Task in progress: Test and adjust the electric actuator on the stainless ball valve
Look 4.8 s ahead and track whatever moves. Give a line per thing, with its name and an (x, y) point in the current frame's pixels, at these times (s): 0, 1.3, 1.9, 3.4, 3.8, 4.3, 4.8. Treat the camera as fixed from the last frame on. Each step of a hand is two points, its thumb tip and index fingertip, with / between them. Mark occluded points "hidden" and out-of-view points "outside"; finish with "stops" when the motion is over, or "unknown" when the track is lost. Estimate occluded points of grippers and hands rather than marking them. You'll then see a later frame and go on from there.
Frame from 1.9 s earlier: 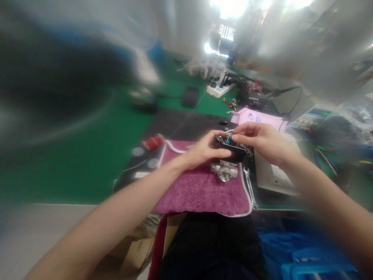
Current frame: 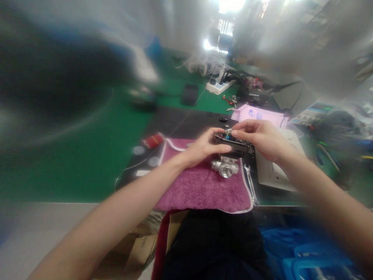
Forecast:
black electric actuator on stainless ball valve: (230, 151) (229, 152) (229, 152) (232, 154) (234, 156) stops
left hand: (229, 148)/(226, 133) (228, 149)/(225, 133) (228, 149)/(225, 133) (227, 151)/(227, 141) (230, 157)/(235, 150) (228, 160)/(231, 150) (226, 161)/(232, 152)
right hand: (231, 134)/(233, 133) (233, 135)/(231, 131) (233, 134)/(231, 131) (237, 150)/(236, 143) (240, 156)/(239, 147) (239, 156)/(238, 148) (242, 159)/(239, 149)

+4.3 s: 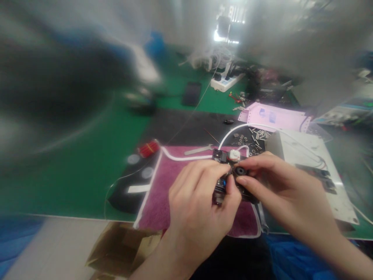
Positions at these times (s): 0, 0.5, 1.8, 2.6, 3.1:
black electric actuator on stainless ball valve: (234, 178) (235, 181) (236, 171) (236, 187) (240, 189)
left hand: (228, 181)/(231, 171) (226, 183)/(233, 173) (222, 196)/(217, 168) (239, 208)/(215, 165) (244, 211)/(218, 169)
right hand: (242, 178)/(241, 167) (247, 182)/(242, 169) (231, 177)/(257, 150) (254, 207)/(258, 190) (250, 194)/(254, 192)

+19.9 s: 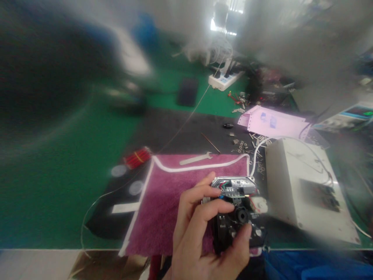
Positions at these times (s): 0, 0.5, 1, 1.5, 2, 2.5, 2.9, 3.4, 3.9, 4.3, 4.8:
black electric actuator on stainless ball valve: (238, 213) (240, 214) (232, 202) (236, 192) (239, 199) (233, 170) (232, 169) (234, 169) (239, 178) (237, 180) (235, 179)
white actuator cable: (262, 142) (262, 142) (262, 142) (262, 142) (285, 133) (277, 146) (275, 145) (277, 143) (268, 140) (252, 139) (252, 139)
left hand: (232, 222)/(228, 210) (238, 227)/(217, 188) (238, 218)/(212, 162) (246, 207)/(219, 165) (212, 244)/(251, 160) (247, 171)/(242, 155) (245, 168)/(237, 153) (240, 169)/(234, 147) (243, 194)/(237, 153) (245, 200)/(239, 155) (244, 199)/(239, 156)

